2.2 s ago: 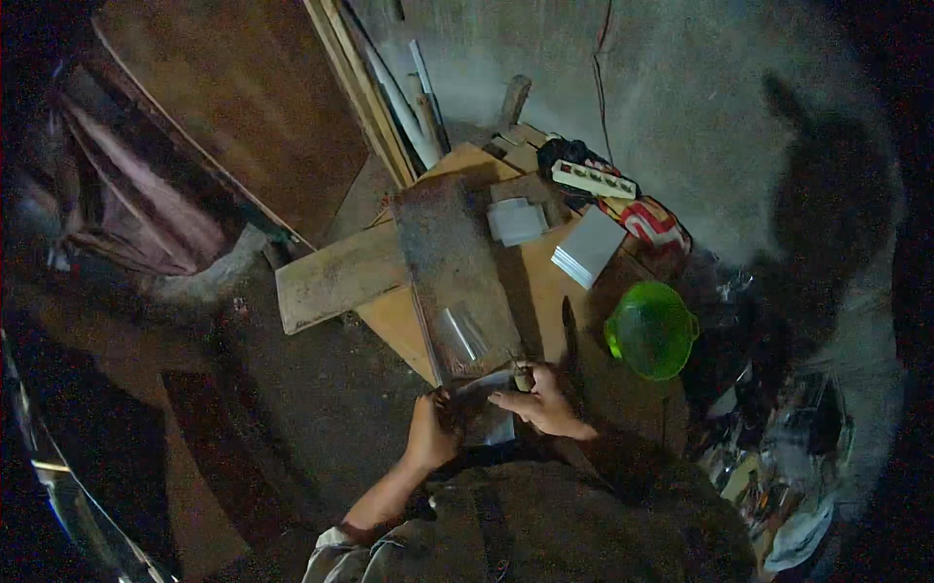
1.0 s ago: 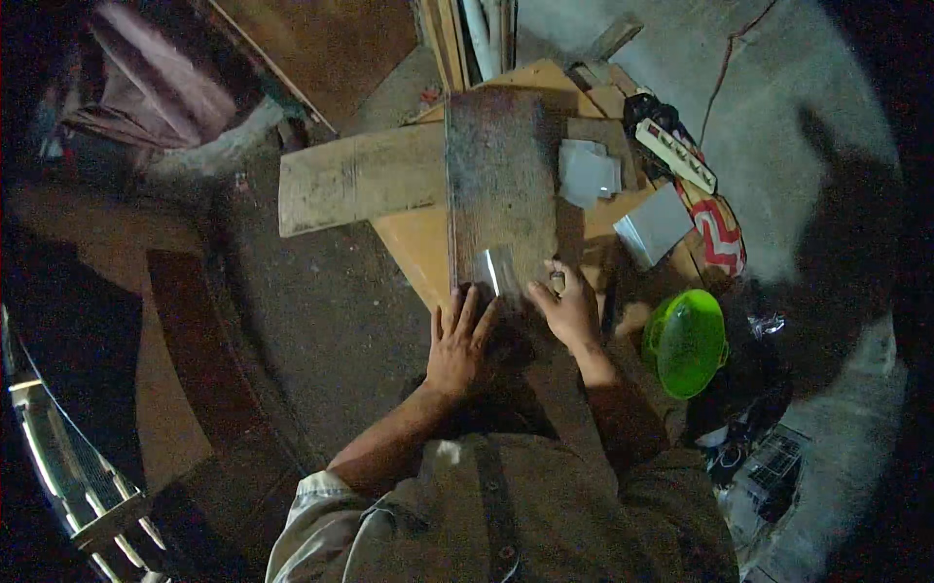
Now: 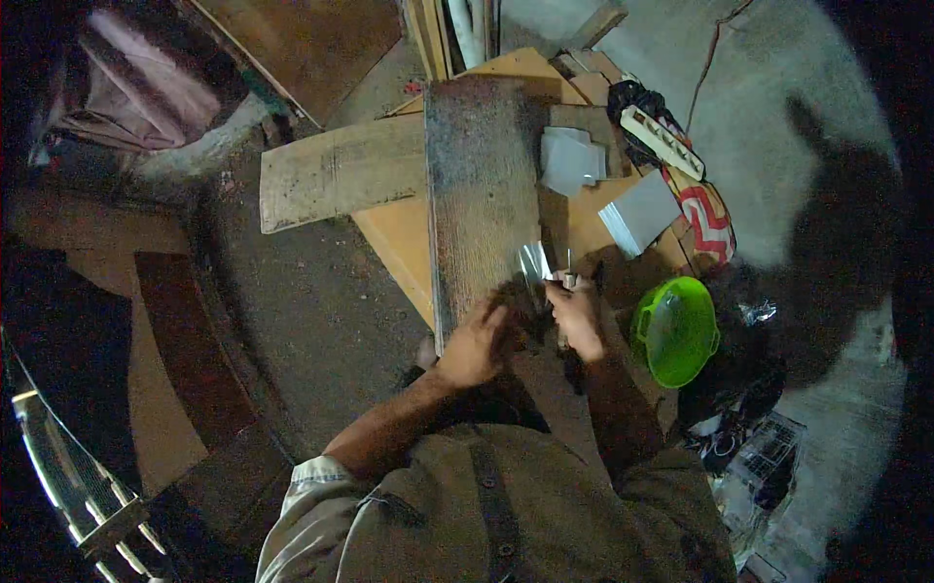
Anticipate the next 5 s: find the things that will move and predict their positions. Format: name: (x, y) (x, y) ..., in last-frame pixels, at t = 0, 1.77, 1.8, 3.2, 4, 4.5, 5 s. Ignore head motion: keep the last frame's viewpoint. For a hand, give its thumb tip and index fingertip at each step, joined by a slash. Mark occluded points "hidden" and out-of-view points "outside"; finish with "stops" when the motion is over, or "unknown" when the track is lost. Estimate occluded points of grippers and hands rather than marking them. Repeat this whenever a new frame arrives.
small wooden-handled awl: (569, 280) (582, 308) (588, 302) (579, 352) (598, 401) hidden hidden
clear plastic sheet: (533, 270) (522, 300) (531, 286) (546, 349) hidden hidden hidden
left hand: (509, 333)/(508, 301) (467, 343)/(478, 331) (462, 336)/(472, 322) (465, 353)/(473, 339) (463, 379)/(469, 359) (454, 397)/(461, 369) (463, 394)/(467, 368)
right hand: (542, 281)/(552, 281) (547, 320)/(553, 315) (556, 297)/(561, 293) (573, 347)/(588, 329) (662, 324)/(674, 316) (652, 293)/(654, 291) (684, 318)/(686, 318)

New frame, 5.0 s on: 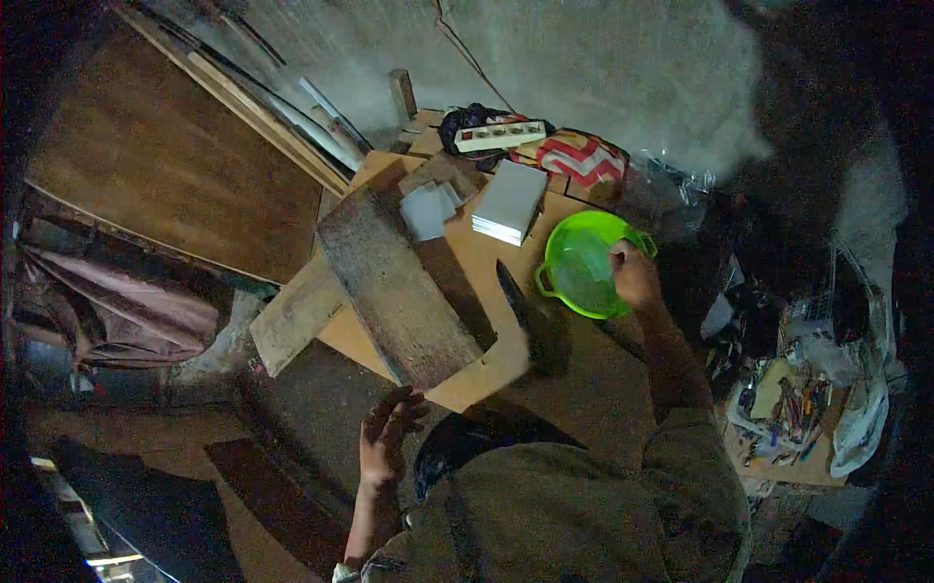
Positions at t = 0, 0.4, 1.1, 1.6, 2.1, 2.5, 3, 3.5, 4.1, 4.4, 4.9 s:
clear plastic sheet: (588, 264) (599, 251) (593, 269) (598, 258) (524, 274) (388, 410) (386, 399) (374, 367) (348, 401) (344, 418) (331, 382)
left hand: (398, 407)/(407, 392) (411, 401)/(416, 385) (414, 398)/(422, 383) (401, 404)/(410, 390) (377, 401)/(386, 383) (354, 404)/(362, 377) (366, 392)/(367, 382) (350, 375)/(350, 361) (322, 383)/(319, 381) (325, 402)/(321, 405) (311, 398)/(323, 368)
right hand: (613, 250)/(616, 250) (619, 247)/(620, 242) (616, 251)/(624, 245) (623, 231)/(626, 226) (548, 259)/(550, 247) (392, 370)/(392, 354) (393, 342)/(393, 332) (469, 276)/(476, 261) (519, 321)/(531, 312) (457, 313)/(452, 330) (343, 360)/(348, 353)

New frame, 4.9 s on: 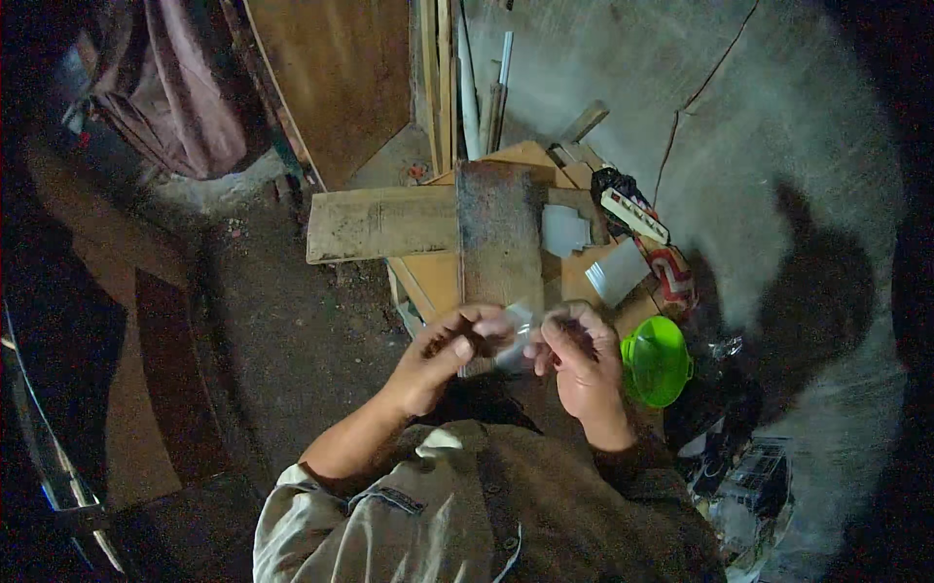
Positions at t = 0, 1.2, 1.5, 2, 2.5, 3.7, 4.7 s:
clear plastic sheet: (509, 337) (519, 336) (511, 340) (480, 359) (468, 374) (517, 356) (477, 400)
left hand: (482, 343)/(499, 317) (477, 342)/(469, 363) (464, 350)/(460, 365) (434, 376)/(431, 387) (421, 391)/(416, 398) (400, 366)/(427, 352) (463, 381)/(464, 390)
right hand: (547, 326)/(547, 321) (567, 347)/(566, 345) (552, 356)/(553, 350) (519, 375)/(522, 367) (508, 386)/(512, 380) (548, 366)/(550, 365) (526, 374)/(527, 362)

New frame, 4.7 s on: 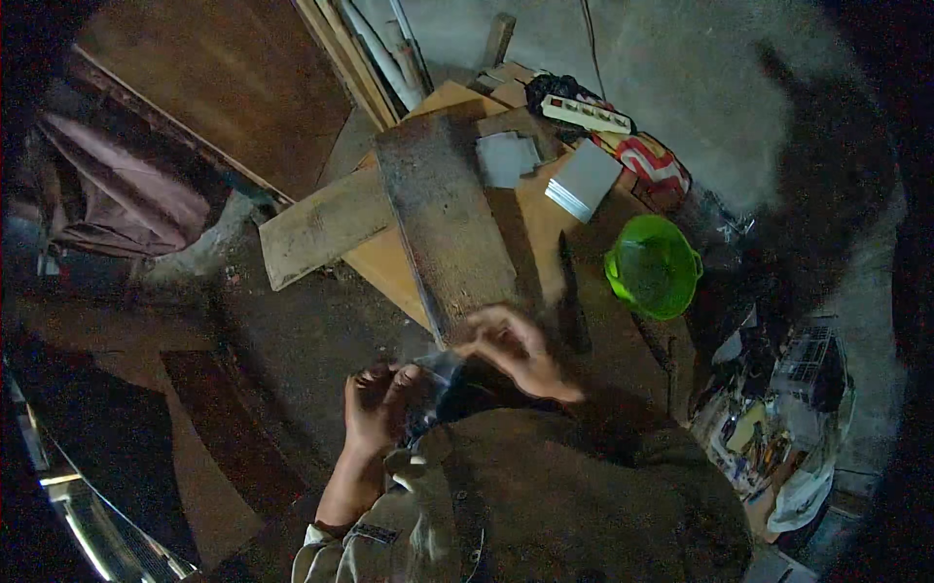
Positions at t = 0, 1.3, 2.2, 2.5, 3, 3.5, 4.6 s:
large dark knife with wooden handle: hidden (545, 351) (507, 340) (546, 315) (538, 360) (531, 361) (552, 325)
clear plastic sheet: (433, 379) (393, 356) (414, 374) (404, 370) (393, 366) (387, 362) (413, 386)
left hand: (410, 365)/(415, 374) (362, 337)/(381, 349) (389, 357)/(401, 368) (373, 350)/(389, 369) (361, 346)/(383, 367) (356, 348)/(379, 365) (384, 357)/(398, 388)
right hand: (482, 336)/(482, 322) (603, 391)/(604, 348) (573, 373)/(574, 337) (606, 365)/(611, 324) (610, 387)/(608, 347) (601, 389)/(599, 348) (620, 373)/(620, 332)

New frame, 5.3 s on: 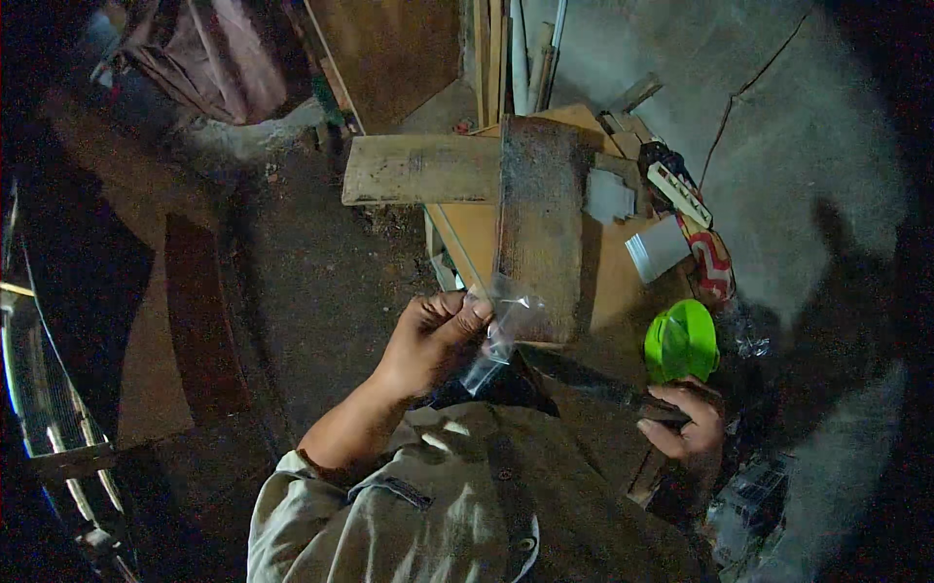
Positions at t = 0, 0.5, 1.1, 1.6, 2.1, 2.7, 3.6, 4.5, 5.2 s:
large dark knife with wooden handle: (591, 382) (563, 354) (600, 293) (615, 268) (645, 223) (693, 198) (647, 200) (592, 314) (567, 289)
clear plastic sheet: (501, 338) (511, 377) (543, 378) (620, 373) (643, 339) (692, 382) (613, 296) (470, 253) (604, 346)
left hand: (486, 299)/(487, 328) (518, 352)/(518, 352) (512, 410)/(516, 405) (534, 339)/(536, 336) (507, 300)/(510, 298) (502, 272)/(511, 268) (517, 261)/(518, 276) (468, 230)/(477, 246) (514, 310)/(519, 311)
right hand: (645, 426)/(656, 391) (620, 402)/(630, 372) (650, 355)/(661, 322) (549, 370)/(566, 346) (575, 313)/(600, 295) (589, 278)/(616, 265) (608, 292)/(627, 276) (622, 372)/(643, 347) (619, 333)/(637, 299)

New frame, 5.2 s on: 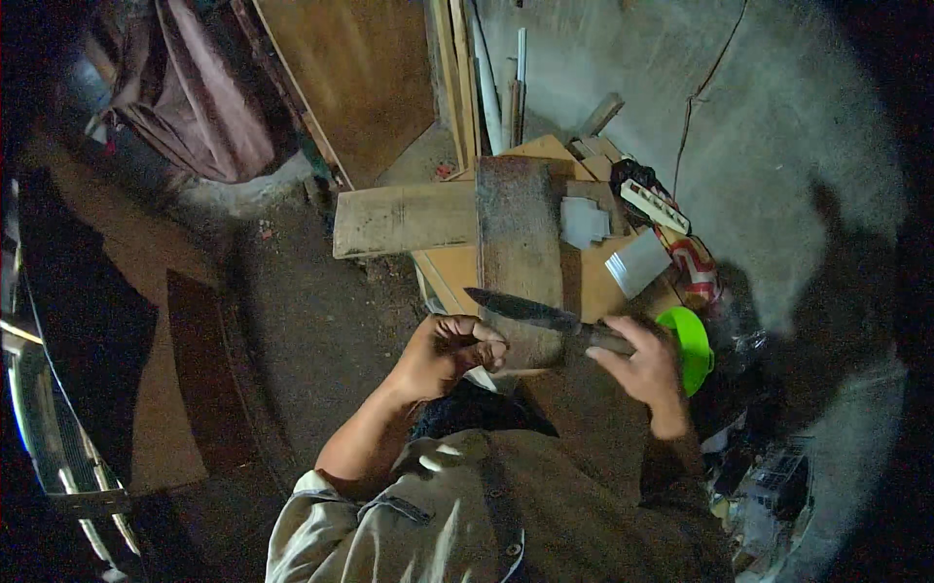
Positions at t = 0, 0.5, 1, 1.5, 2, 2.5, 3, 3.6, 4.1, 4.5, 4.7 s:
large dark knife with wooden handle: (543, 316) (549, 274) (574, 258) (592, 308) (583, 303) (634, 270) (623, 241) (636, 226) (645, 203) (642, 202) (631, 218)
clear plastic sheet: (511, 357) (556, 363) (538, 294) (532, 290) (532, 290) (532, 290) (532, 290) hidden hidden hidden hidden
clear plastic sheet: hidden hidden hidden hidden hidden (557, 343) (545, 317) (532, 303) (521, 301) (520, 303) (520, 295)
left hand: (491, 341)/(495, 341) (515, 366)/(518, 366) (474, 315)/(476, 296) (436, 336)/(442, 318) (452, 331)/(455, 321) (500, 351)/(506, 321) (514, 321)/(517, 309) (490, 289)/(500, 296) (475, 274)/(489, 281) (469, 277)/(478, 280) (470, 279)/(480, 277)
right hand: (596, 350)/(611, 316) (546, 356)/(547, 329) (543, 292)/(558, 282) (575, 339)/(600, 329) (573, 342)/(597, 332) (590, 323)/(606, 318) (578, 287)/(590, 275) (573, 286)/(591, 272) stops

